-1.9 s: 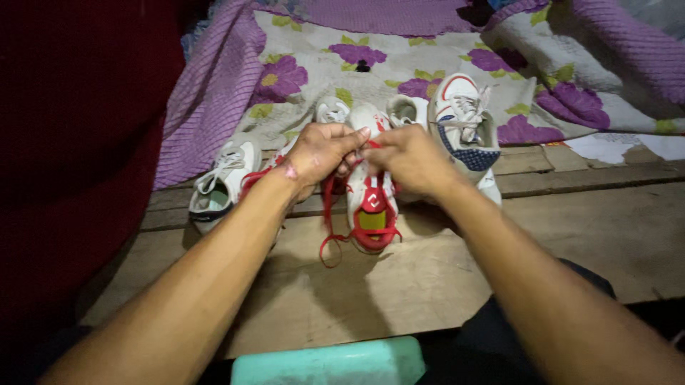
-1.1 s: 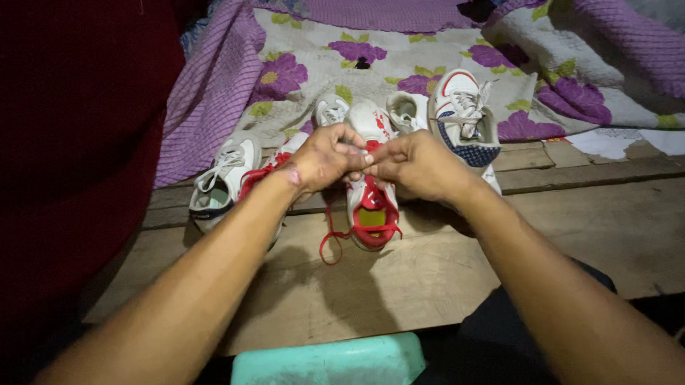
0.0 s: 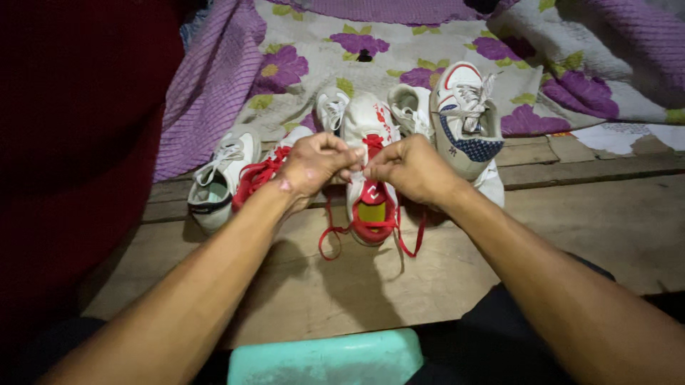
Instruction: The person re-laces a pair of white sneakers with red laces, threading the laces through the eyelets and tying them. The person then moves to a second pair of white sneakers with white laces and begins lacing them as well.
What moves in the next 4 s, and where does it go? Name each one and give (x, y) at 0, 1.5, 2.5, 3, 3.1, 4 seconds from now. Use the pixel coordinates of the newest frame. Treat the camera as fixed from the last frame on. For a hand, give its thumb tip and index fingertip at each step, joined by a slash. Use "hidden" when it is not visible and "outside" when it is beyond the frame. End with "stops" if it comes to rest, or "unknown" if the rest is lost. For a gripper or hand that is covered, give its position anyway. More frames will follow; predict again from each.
red shoelace: (366, 169) (372, 159) (362, 167) (348, 168) (347, 164) (328, 159)
left hand: (363, 154)/(352, 154) (357, 165)/(350, 170) (351, 161)/(352, 160) (347, 156)/(347, 157) (345, 151)/(343, 152) (257, 115)/(258, 127)
right hand: (372, 173)/(372, 174) (378, 162)/(376, 166) (363, 170)/(366, 158) (360, 168)/(359, 165) (359, 162)/(361, 161) (351, 187)/(357, 161)

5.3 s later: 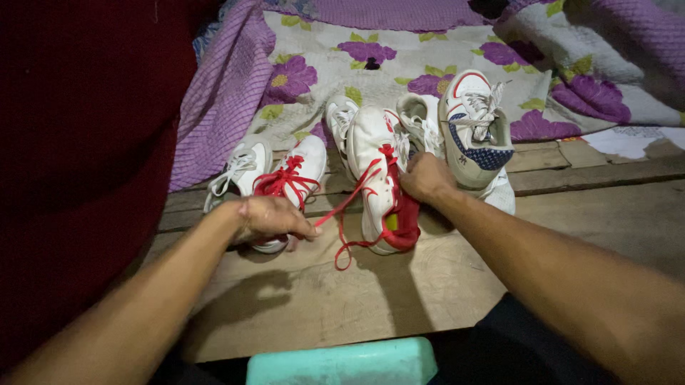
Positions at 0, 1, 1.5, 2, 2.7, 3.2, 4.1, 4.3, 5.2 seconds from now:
red shoelace: (351, 197) (358, 178) (352, 177) (362, 191) (345, 202) (342, 209) (373, 170) stops
left hand: (311, 227)/(306, 235) (327, 125)/(328, 140) (337, 148)/(348, 160) (328, 188)/(327, 197) (338, 115)/(349, 126) (353, 132)/(365, 138) (386, 177)/(384, 184) (383, 179)/(379, 185) (388, 172)/(382, 174)
right hand: (399, 177)/(410, 172) (402, 175)/(402, 177) (350, 194)/(340, 194) (409, 151)/(399, 140) (359, 243)/(357, 257) (381, 216)/(379, 221) (392, 177)/(396, 177) (392, 179)/(397, 178) (393, 174)/(390, 179)

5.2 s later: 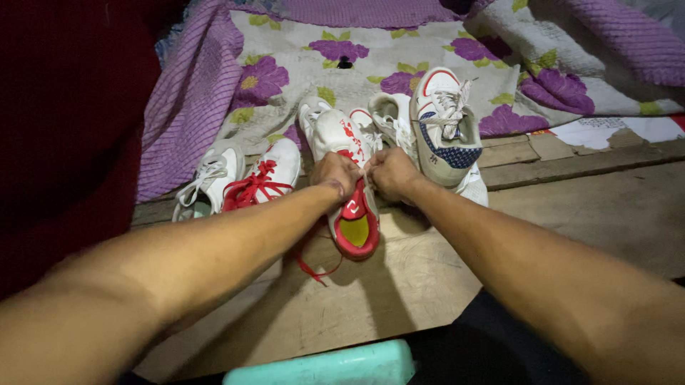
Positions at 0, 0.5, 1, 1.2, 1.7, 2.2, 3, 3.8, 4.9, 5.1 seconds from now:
red shoelace: (353, 171) (369, 153) (353, 180) (363, 179) (350, 174) (359, 187) (360, 184) (344, 168) (349, 177) (358, 177)
left hand: (363, 170)/(357, 173) (368, 159)/(372, 157) (423, 175)/(424, 198) (371, 166)/(388, 181) (405, 158)/(412, 179) (340, 171)/(334, 169) (318, 150)/(317, 165) (275, 115)/(282, 135) (357, 145)/(345, 164) (358, 176)/(344, 184)
right hand: (369, 172)/(366, 176) (399, 106)/(393, 115) (387, 160)/(385, 170) (388, 141)/(382, 149) (382, 166)/(377, 175) (382, 152)/(377, 157) (392, 101)/(388, 116) (417, 130)/(422, 143) (357, 158)/(350, 154) (371, 159)/(371, 164)

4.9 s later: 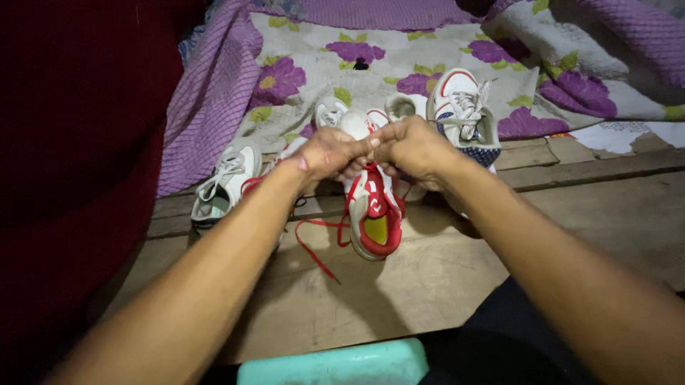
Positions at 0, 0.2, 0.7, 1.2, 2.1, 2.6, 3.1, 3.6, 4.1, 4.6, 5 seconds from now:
white sneaker with red trim: (370, 184) (370, 184) (366, 181) (368, 180) (366, 183) (350, 177) (370, 183) (360, 182) stops
red shoelace: (365, 173) (373, 174) (366, 177) (365, 175) (345, 178) (307, 212) (336, 191) (344, 204) (344, 203) (345, 205) (353, 196)
left hand: (374, 141)/(362, 160) (374, 173)/(358, 181) (360, 188)/(349, 183) (360, 184)/(353, 183) (295, 153)/(300, 154) (321, 160)/(327, 174) (313, 173)/(316, 190) (348, 180)/(336, 174) (346, 169)/(348, 167) (342, 148)/(346, 156) (332, 161)/(342, 170)
right hand: (374, 154)/(366, 150) (387, 156)/(388, 161) (372, 186)/(373, 188) (365, 182)/(359, 188) (353, 183)/(354, 178) (318, 212)/(311, 210) (356, 182)/(356, 187) (375, 195)/(377, 182) (378, 190)/(389, 187) (350, 223)/(346, 221) (395, 157)/(392, 151)

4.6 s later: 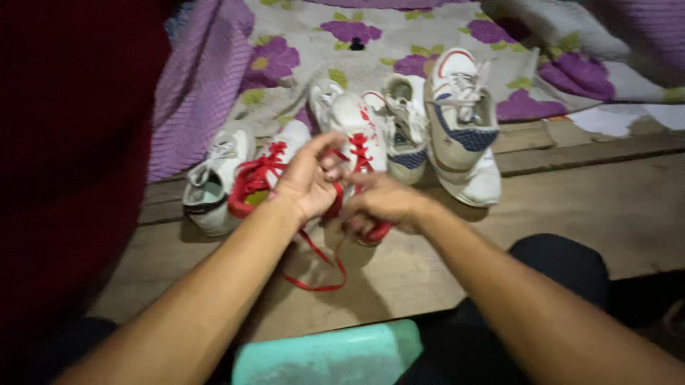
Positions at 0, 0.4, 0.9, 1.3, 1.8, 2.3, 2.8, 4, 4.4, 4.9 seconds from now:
red shoelace: (338, 195) (346, 186) (343, 182) (324, 200) (329, 198) (357, 173) (359, 167) (371, 164) (372, 153) (365, 169)
left hand: (335, 136)/(339, 145) (325, 150)/(335, 159) (332, 147)/(335, 168) (331, 154)/(347, 155) (322, 151)/(334, 160) (362, 156)/(364, 158) (361, 180)/(358, 181) (374, 168)/(365, 166) (402, 144)/(397, 164) (455, 170)/(463, 188)
right hand: (344, 213)/(340, 211) (390, 145)/(386, 140) (369, 148)/(362, 143) (331, 201)/(324, 195) (376, 162)/(386, 153) (384, 167)/(382, 171) (377, 169)/(382, 165) (393, 150)/(389, 155) (439, 91)/(432, 95) (400, 142)/(393, 148)

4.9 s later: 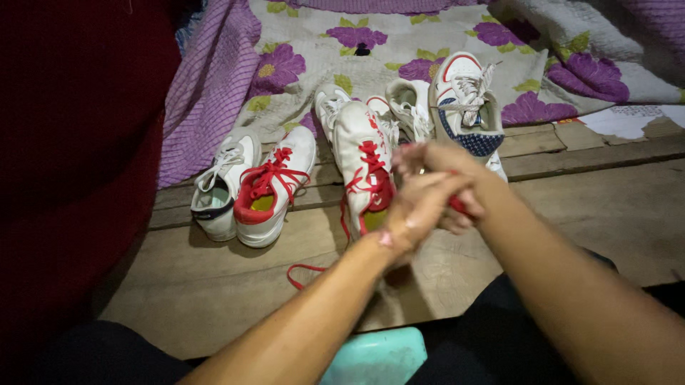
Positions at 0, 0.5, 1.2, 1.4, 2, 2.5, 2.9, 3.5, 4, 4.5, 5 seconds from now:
red shoelace: (370, 176) (391, 176) (388, 162) (381, 178) (370, 165) (367, 168) (368, 170) (370, 182) (365, 185) (362, 184) (347, 181)
left hand: (462, 180)/(470, 198) (359, 188)/(350, 179) (376, 156)/(392, 181) (390, 167)/(388, 190) (366, 150)/(367, 166) (374, 137)/(361, 159) (371, 125)/(360, 162) (372, 205)/(341, 181) (356, 196)/(339, 182) (357, 190)/(346, 185) (301, 144)/(303, 137)
right hand: (406, 149)/(399, 155) (434, 60)/(425, 76) (454, 102)/(442, 107) (422, 144)/(431, 126) (406, 147)/(395, 143) (377, 151)/(362, 138) (371, 149)/(366, 146) (382, 182)/(380, 188) (376, 186)/(379, 193) (370, 187)/(372, 193) (355, 191)/(354, 184)

